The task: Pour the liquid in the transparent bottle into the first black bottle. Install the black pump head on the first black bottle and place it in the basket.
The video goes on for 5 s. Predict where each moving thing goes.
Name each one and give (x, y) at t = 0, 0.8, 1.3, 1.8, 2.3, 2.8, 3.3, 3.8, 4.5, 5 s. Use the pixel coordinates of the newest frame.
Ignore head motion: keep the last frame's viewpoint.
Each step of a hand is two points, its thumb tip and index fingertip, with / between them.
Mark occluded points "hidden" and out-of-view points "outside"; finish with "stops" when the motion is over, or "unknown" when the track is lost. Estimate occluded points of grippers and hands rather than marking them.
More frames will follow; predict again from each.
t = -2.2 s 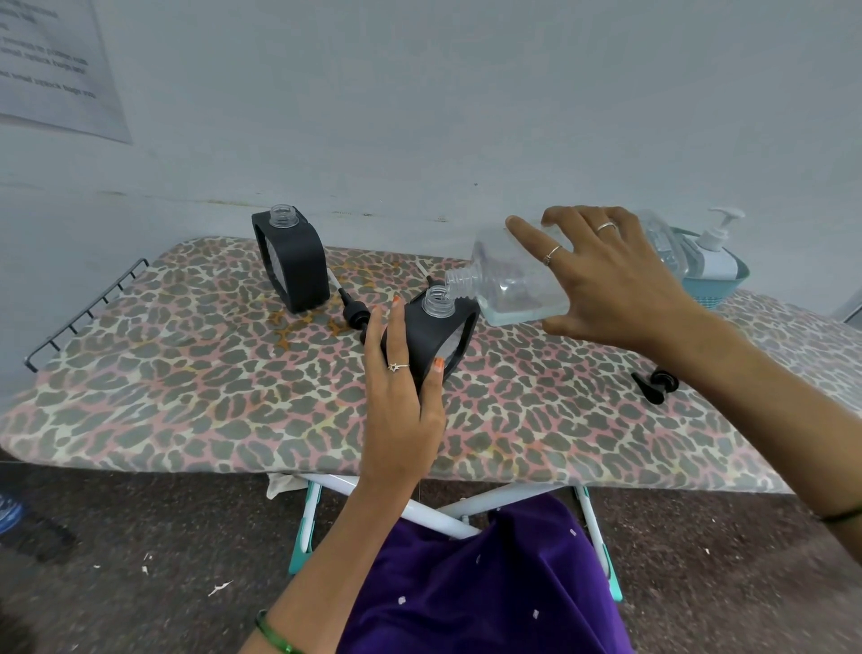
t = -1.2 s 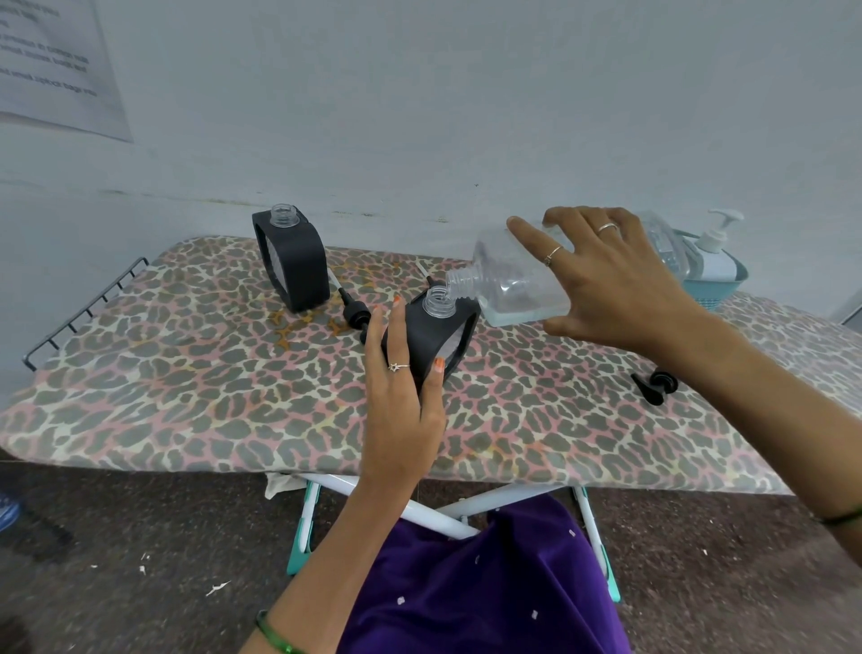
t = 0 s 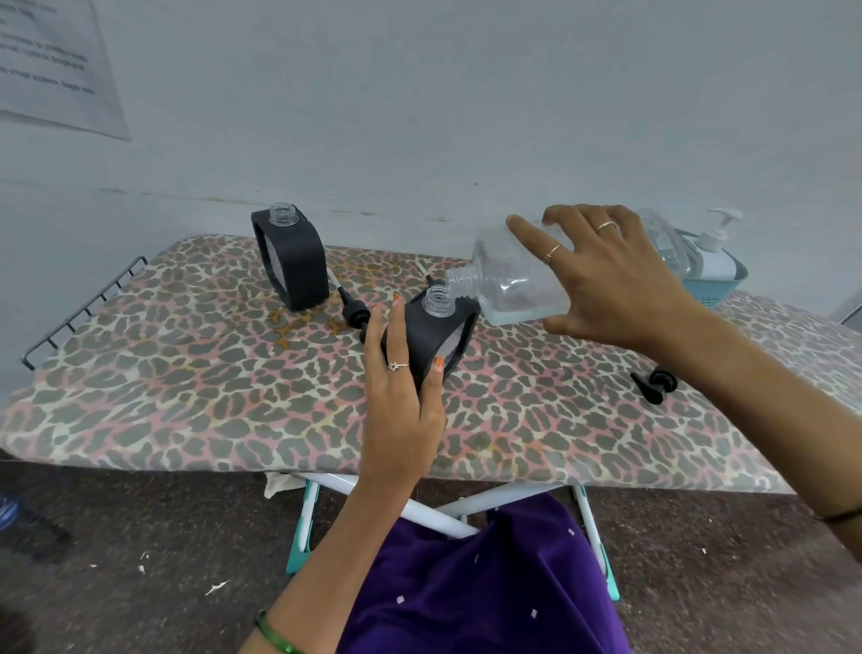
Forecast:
transparent plastic bottle: (566, 268) (546, 306) (584, 302) (604, 308) stops
black square dispenser bottle: (434, 338) (436, 338) (444, 332) (443, 334) (400, 347) (398, 346) (401, 348) (400, 350) stops
black pump head: hidden hidden hidden hidden (450, 295) (453, 289) (529, 224) (421, 260) (399, 282) (397, 280)
left hand: (433, 354)/(395, 299) (436, 355)/(398, 295) (438, 353)/(403, 295) (432, 356)/(407, 300) (384, 357)/(359, 297) (402, 372)/(356, 299) (396, 381)/(357, 299) stops
right hand: (548, 325)/(523, 218) (522, 350)/(533, 248) (546, 304)/(596, 250) (576, 307)/(626, 269) (491, 312)/(463, 294) (451, 296)/(440, 289) (513, 227)/(521, 209) (404, 271)/(424, 264) (370, 297)/(380, 263) (379, 304)/(389, 270)

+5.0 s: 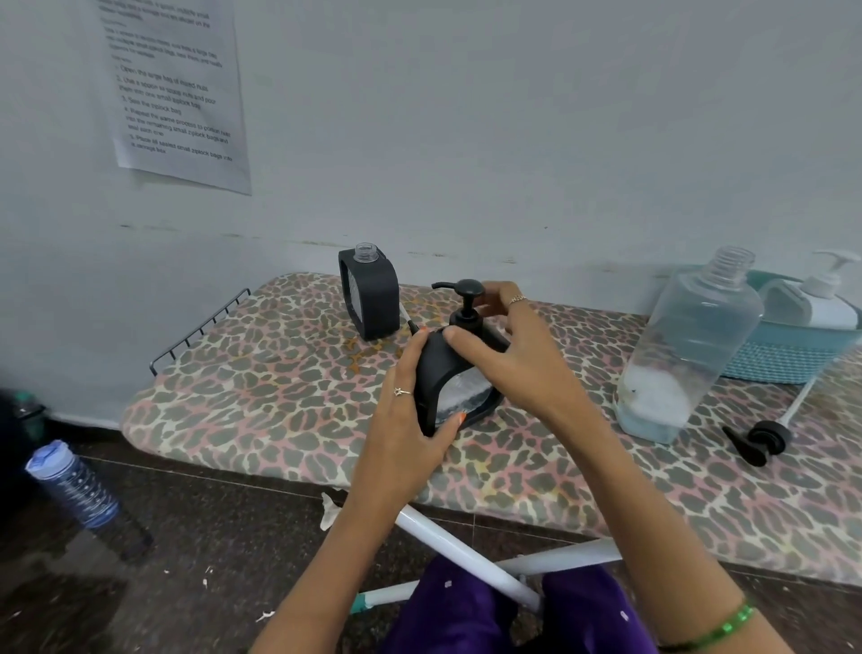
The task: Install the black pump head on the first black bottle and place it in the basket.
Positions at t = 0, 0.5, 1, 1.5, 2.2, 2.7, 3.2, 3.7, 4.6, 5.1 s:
black square dispenser bottle: (459, 379) (460, 382) (458, 385) (454, 394) (446, 397) (454, 387) (459, 385) (456, 398) outside outside
black pump head: (466, 307) (468, 313) (467, 314) (468, 321) (456, 321) (462, 318) (466, 316) (462, 324) outside outside
left hand: (461, 411)/(425, 326) (462, 411)/(424, 326) (460, 410)/(422, 328) (459, 412)/(422, 331) (456, 409)/(414, 327) (459, 410)/(417, 331) (458, 410)/(420, 331) (455, 407)/(415, 324) (524, 458)/(476, 401) unknown
right hand: (447, 330)/(458, 299) (467, 333)/(456, 298) (462, 339)/(461, 306) (452, 338)/(464, 318) (443, 330)/(455, 303) (452, 334)/(455, 304) (452, 337)/(455, 300) (441, 369)/(446, 326) (825, 418)/(858, 377) outside

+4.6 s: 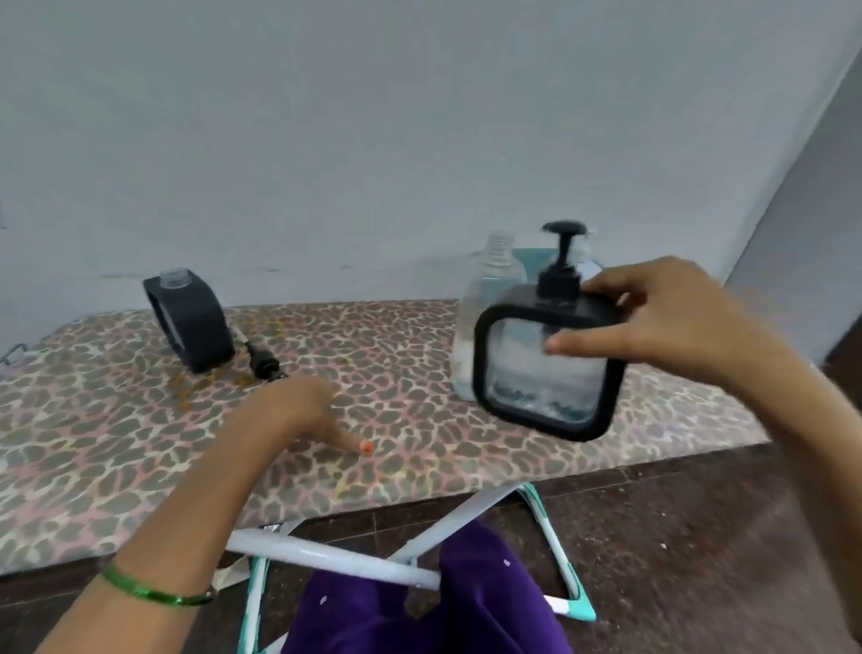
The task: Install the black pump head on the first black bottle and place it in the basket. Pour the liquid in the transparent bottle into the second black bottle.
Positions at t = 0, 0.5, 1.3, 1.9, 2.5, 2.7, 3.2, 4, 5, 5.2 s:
transparent plastic bottle: (485, 313) (485, 313) (485, 313) (485, 313) (481, 317) (454, 321) (428, 331) (444, 326) (457, 310) (461, 304)
black square dispenser bottle: (550, 361) (589, 225) (541, 271) (534, 270) (534, 270) (534, 270) (534, 270) (534, 270) (534, 270) hidden
black square dispenser bottle: (189, 321) (189, 321) (189, 321) (189, 321) (189, 321) (189, 321) (184, 312) (285, 353) (340, 372) (339, 372)
black pump head: (562, 262) (614, 171) (549, 238) (542, 242) stops
right hand: (545, 348)/(562, 314) (586, 212)/(606, 222) (537, 264)/(565, 265) (524, 300)/(522, 271) (445, 336)/(486, 304) (418, 345)/(453, 308) (390, 361)/(422, 324) (411, 357)/(441, 320) (469, 363)/(454, 269) (477, 351)/(455, 261)

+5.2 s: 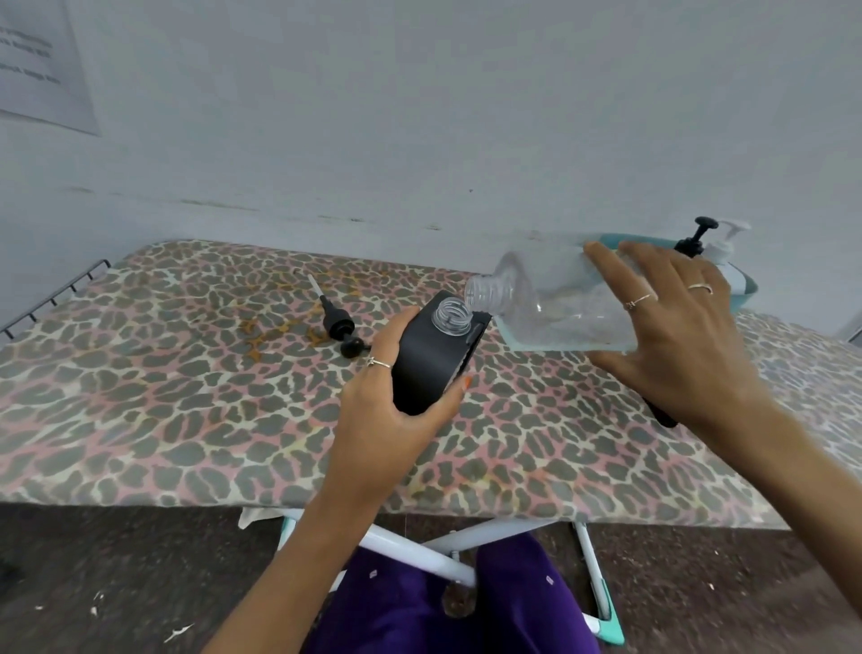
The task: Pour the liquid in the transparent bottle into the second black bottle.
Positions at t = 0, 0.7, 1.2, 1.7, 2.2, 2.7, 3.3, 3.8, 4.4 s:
transparent plastic bottle: (593, 297) (602, 286) (605, 283) (604, 280) stops
right hand: (592, 356)/(596, 242) (604, 334)/(599, 226) (601, 338)/(599, 224) (602, 340)/(596, 223) (603, 334)/(598, 221) stops

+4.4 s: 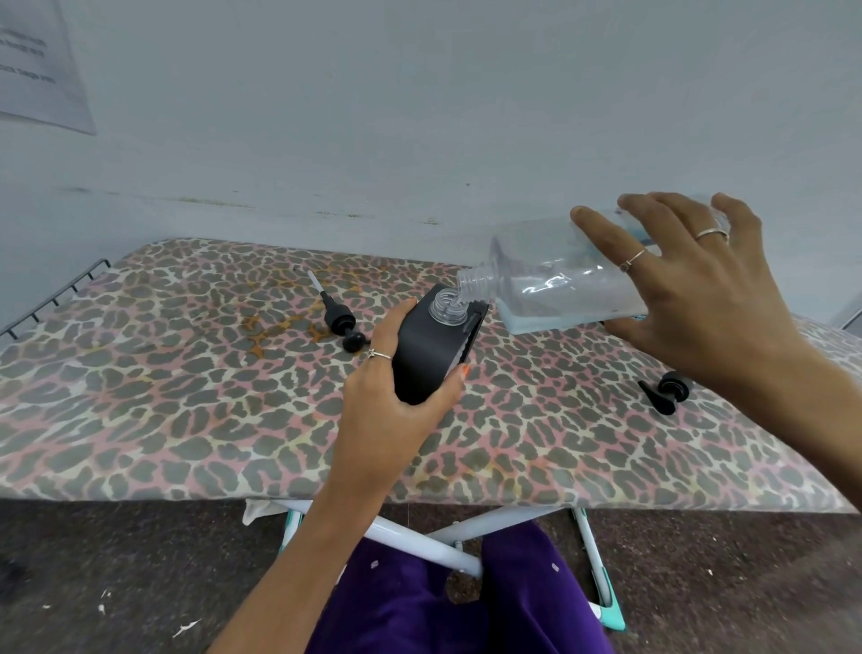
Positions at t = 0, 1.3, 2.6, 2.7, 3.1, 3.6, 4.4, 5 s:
transparent plastic bottle: (599, 266) (600, 264) (596, 250) stops
right hand: (604, 322)/(591, 209) (609, 320)/(590, 206) (618, 312)/(579, 197) (617, 314)/(578, 198) (618, 309)/(578, 195) (616, 313)/(577, 199) (622, 309)/(575, 194) (626, 304)/(576, 191)

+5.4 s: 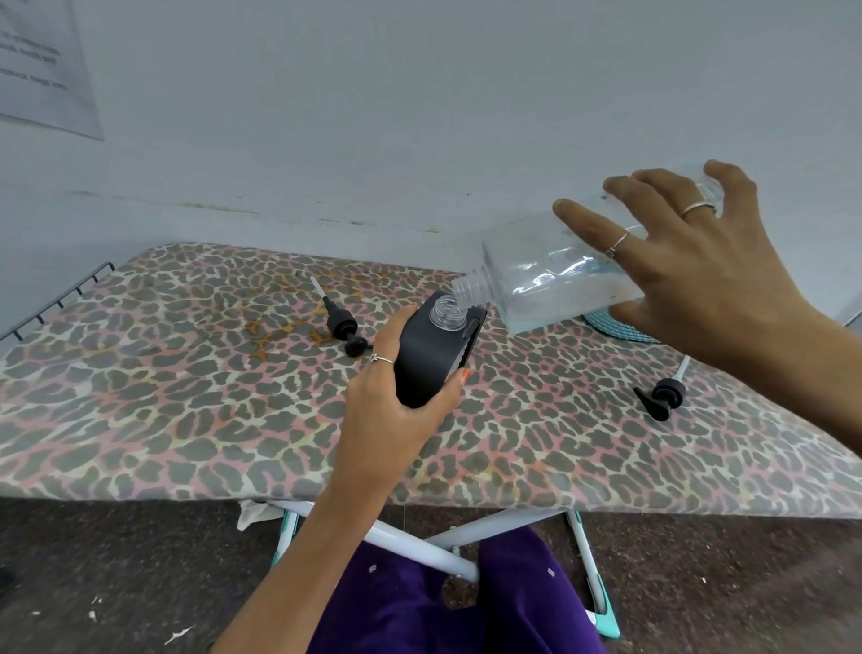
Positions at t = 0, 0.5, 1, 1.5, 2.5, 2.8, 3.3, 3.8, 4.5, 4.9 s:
transparent plastic bottle: (593, 252) (588, 249) (593, 240) (599, 229) (596, 221) (594, 221) (589, 212) (585, 203) (582, 185) (577, 171)
right hand: (619, 310)/(569, 201) (617, 300)/(564, 197) (624, 294)/(568, 189) (631, 280)/(573, 174) (634, 275)/(565, 169) (632, 277)/(561, 171) (630, 264)/(553, 164) (630, 252)/(545, 161) (624, 210)/(539, 145) (628, 181)/(536, 135)

